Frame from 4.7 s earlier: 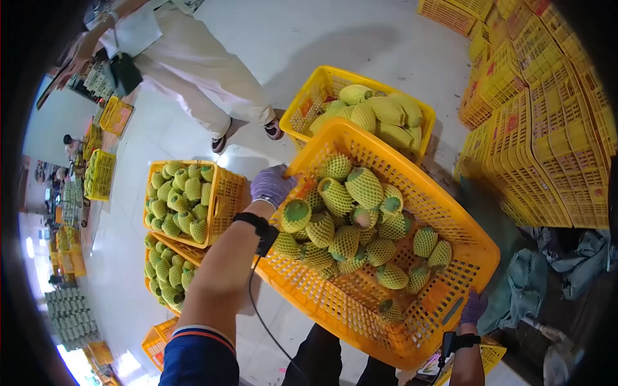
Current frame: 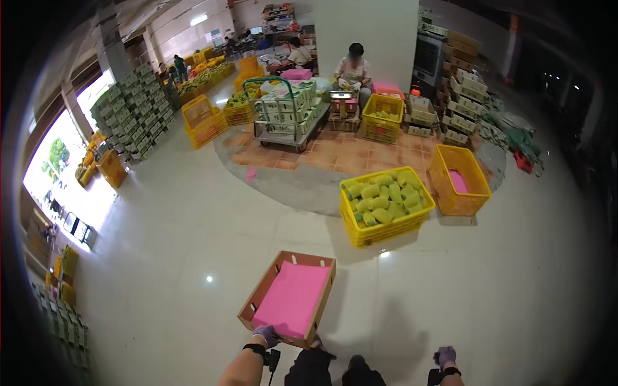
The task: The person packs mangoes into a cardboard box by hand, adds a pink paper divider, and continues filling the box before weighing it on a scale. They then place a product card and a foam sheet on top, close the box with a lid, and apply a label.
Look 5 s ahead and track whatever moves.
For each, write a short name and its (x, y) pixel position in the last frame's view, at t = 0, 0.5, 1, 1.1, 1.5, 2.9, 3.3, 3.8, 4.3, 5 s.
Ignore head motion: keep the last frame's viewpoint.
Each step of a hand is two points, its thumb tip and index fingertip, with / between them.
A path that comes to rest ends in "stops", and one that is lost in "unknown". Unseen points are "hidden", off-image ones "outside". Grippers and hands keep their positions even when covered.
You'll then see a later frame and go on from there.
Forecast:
cardboard box with pink lining: (289, 297) (299, 241) (313, 232) (315, 236) (308, 235) (316, 233) stops
mango in yellow foam net: hidden hidden hidden hidden (339, 189) (306, 245) (302, 233) stops
mango in yellow foam net: hidden hidden hidden hidden (351, 187) (351, 187) (349, 192) (321, 237) (314, 247) (315, 241)
mango in yellow foam net: hidden hidden (350, 185) (350, 185) (350, 185) (350, 185) (350, 185) (353, 186) (318, 224) (323, 248)
left hand: (280, 341)/(275, 335) (294, 266)/(289, 266) (305, 253)/(300, 256) (304, 256)/(300, 258) (306, 264)/(301, 262) (306, 251)/(308, 243) (318, 223)/(318, 218) (320, 241)/(322, 234) (317, 256)/(318, 248) (313, 246)/(315, 237)
right hand: (440, 348)/(440, 350) (388, 237)/(389, 231) (381, 201)/(382, 188) (384, 200)/(381, 185) (352, 203)/(356, 187) (351, 205)/(349, 198) (356, 196)/(352, 184) (354, 190)/(353, 180) (318, 228)/(314, 222) (355, 206)/(353, 200)

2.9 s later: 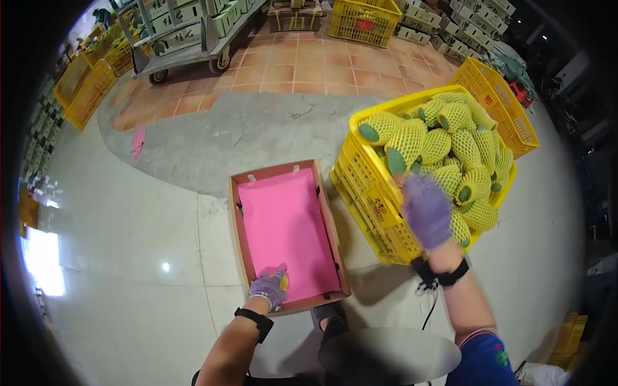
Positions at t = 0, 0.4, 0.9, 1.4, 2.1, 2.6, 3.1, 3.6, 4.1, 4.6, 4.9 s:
mango in yellow foam net: (406, 147) (401, 163) (312, 270) (297, 276) (302, 281) (299, 284) stops
mango in yellow foam net: (381, 128) (381, 128) (378, 129) (313, 272) (321, 284) stops
mango in yellow foam net: hidden hidden hidden hidden hidden (451, 247) (268, 258) (265, 269) stops
mango in yellow foam net: hidden hidden hidden (440, 185) (440, 185) (440, 185) (435, 192) (288, 265) (295, 258) (301, 249) (298, 253)
left hand: (284, 295)/(280, 268) (311, 265)/(298, 236) (313, 280)/(311, 259) (309, 297)/(304, 275) (303, 297)/(296, 268) (342, 288)/(338, 254) (279, 259)/(260, 236) (272, 258)/(264, 247) (296, 267)/(296, 253) (307, 250)/(303, 227) (317, 247)/(310, 226)
right hand: (404, 200)/(398, 181) (418, 174)/(415, 138) (381, 140)/(377, 113) (319, 286)/(302, 272) (435, 218)/(429, 198) (452, 239)/(444, 226) (449, 201)/(432, 171) (300, 261)/(284, 246) (383, 222)/(381, 201) (420, 182)/(417, 154) (436, 152)/(429, 128)

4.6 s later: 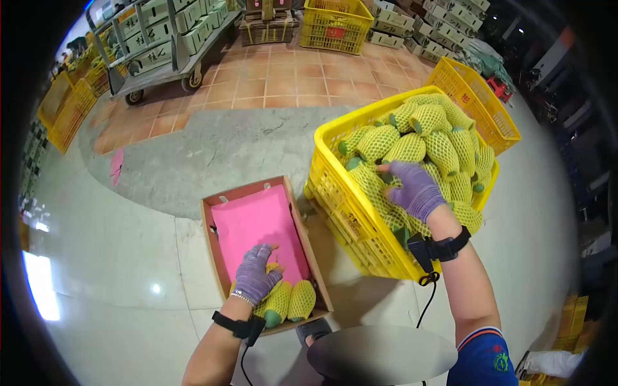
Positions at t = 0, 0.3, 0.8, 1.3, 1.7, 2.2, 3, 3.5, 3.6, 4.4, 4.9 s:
mango in yellow foam net: (405, 152) (401, 149) (294, 269) (289, 274) stops
mango in yellow foam net: hidden hidden hidden (457, 216) (457, 211) (245, 245) (235, 255) (231, 260) stops
mango in yellow foam net: hidden hidden (426, 229) (426, 229) (426, 229) (421, 224) (271, 252) (263, 246) (263, 248) (253, 253) (253, 253)
mango in yellow foam net: hidden hidden hidden hidden hidden hidden hidden hidden (463, 139) (282, 262) (272, 251)
left hand: (281, 270)/(275, 247) (289, 267)/(281, 246) (270, 278)/(266, 266) (264, 266)/(257, 250) (285, 276)/(278, 260) (261, 255)/(247, 230) (257, 237)/(245, 229) (273, 256)/(264, 232) (273, 263)/(267, 240) (282, 265)/(275, 243) (214, 250)/(202, 236)
right hand: (392, 193)/(387, 163) (408, 159)/(399, 135) (287, 277)/(282, 272) (434, 241)/(436, 209) (459, 231)/(458, 198) (417, 234)/(429, 195) (264, 243)/(276, 240) (433, 155)/(441, 140) (440, 150)/(451, 134) (298, 251)/(299, 224) (276, 242)/(266, 237)

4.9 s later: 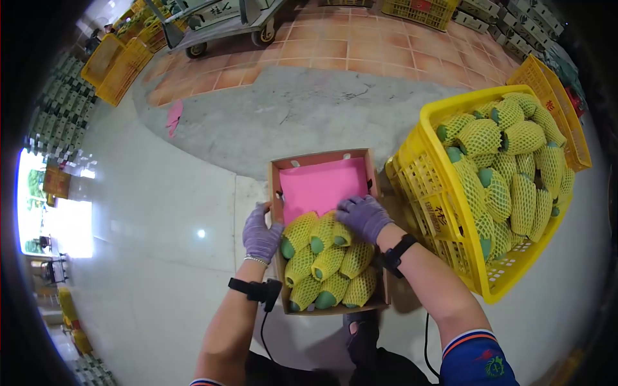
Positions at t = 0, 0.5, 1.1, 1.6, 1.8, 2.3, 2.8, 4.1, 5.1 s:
cardboard box with pink lining: (328, 230) (330, 231) (282, 228) (236, 336) outside outside outside outside outside
mango in yellow foam net: (304, 293) (303, 294) (239, 357) outside outside outside hidden hidden outside
mango in yellow foam net: (332, 291) (330, 292) (276, 352) outside outside outside hidden hidden outside
mango in yellow foam net: (360, 289) (357, 288) (309, 351) outside outside outside hidden hidden outside
mango in yellow foam net: (299, 266) (298, 267) (215, 330) outside outside hidden hidden hidden outside
mango in yellow foam net: (327, 262) (325, 262) (246, 322) outside outside outside hidden hidden outside
mango in yellow foam net: (356, 259) (355, 259) (301, 304) outside outside outside hidden hidden outside
mango in yellow foam net: (298, 234) (297, 235) (198, 281) outside outside hidden hidden hidden outside
mango in yellow foam net: (323, 233) (323, 232) (225, 271) outside outside hidden hidden hidden outside
mango in yellow foam net: (344, 231) (354, 228) (282, 244) (214, 360) outside outside hidden hidden outside
left hand: (278, 220)/(267, 202) (288, 262)/(280, 263) (220, 316)/(219, 298) outside outside outside unknown
right hand: (350, 222)/(339, 214) (380, 237)/(394, 220) (346, 257)/(359, 221) (240, 350)/(223, 326) outside outside unknown

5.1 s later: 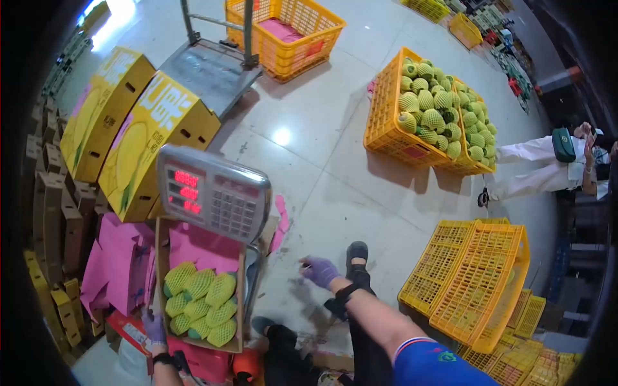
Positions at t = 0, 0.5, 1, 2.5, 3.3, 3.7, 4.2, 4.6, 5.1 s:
cardboard box with pink lining: (200, 280) (206, 283) (206, 283) (206, 283) (206, 283) (206, 283) (206, 283) (205, 284) (216, 276)
orange crate full of mangoes: (417, 108) hidden hidden (356, 269) stops

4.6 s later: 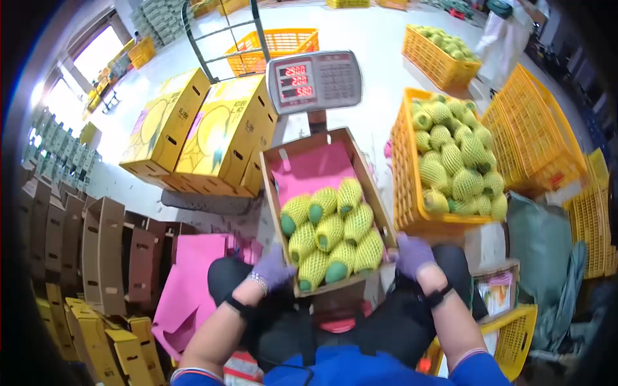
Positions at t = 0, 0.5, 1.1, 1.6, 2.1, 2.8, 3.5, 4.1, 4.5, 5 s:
cardboard box with pink lining: (326, 212) (333, 205) (329, 207) (324, 209) (330, 209) (335, 199) stops
mango in yellow foam net: (295, 214) (305, 202) stops
mango in yellow foam net: (349, 196) (361, 198) stops
orange crate full of mangoes: (447, 159) (447, 159) (451, 166) (456, 179) (453, 193) (450, 185) (461, 193) stops
pink paper sheet: (191, 289) (191, 289) (191, 289) (191, 289) (191, 289) (190, 294) (85, 204) (338, 245) (333, 249) (348, 261)
left hand: (296, 266)/(282, 249) (290, 249)/(287, 237) (288, 252)/(288, 238) (276, 249)/(273, 238) (286, 247)/(281, 234) (185, 306)/(181, 292) (99, 243)/(93, 226) (293, 257)/(294, 239) (289, 270)/(273, 239) (315, 294)/(330, 275)
right hand: (392, 254)/(399, 243) (446, 231)/(445, 230) (470, 214)/(462, 214) (484, 232)/(475, 230) (483, 259)/(474, 256) (487, 253)/(485, 250) (322, 232)/(317, 200) (382, 260)/(383, 254) (373, 285)/(382, 281) (377, 315)/(389, 299)

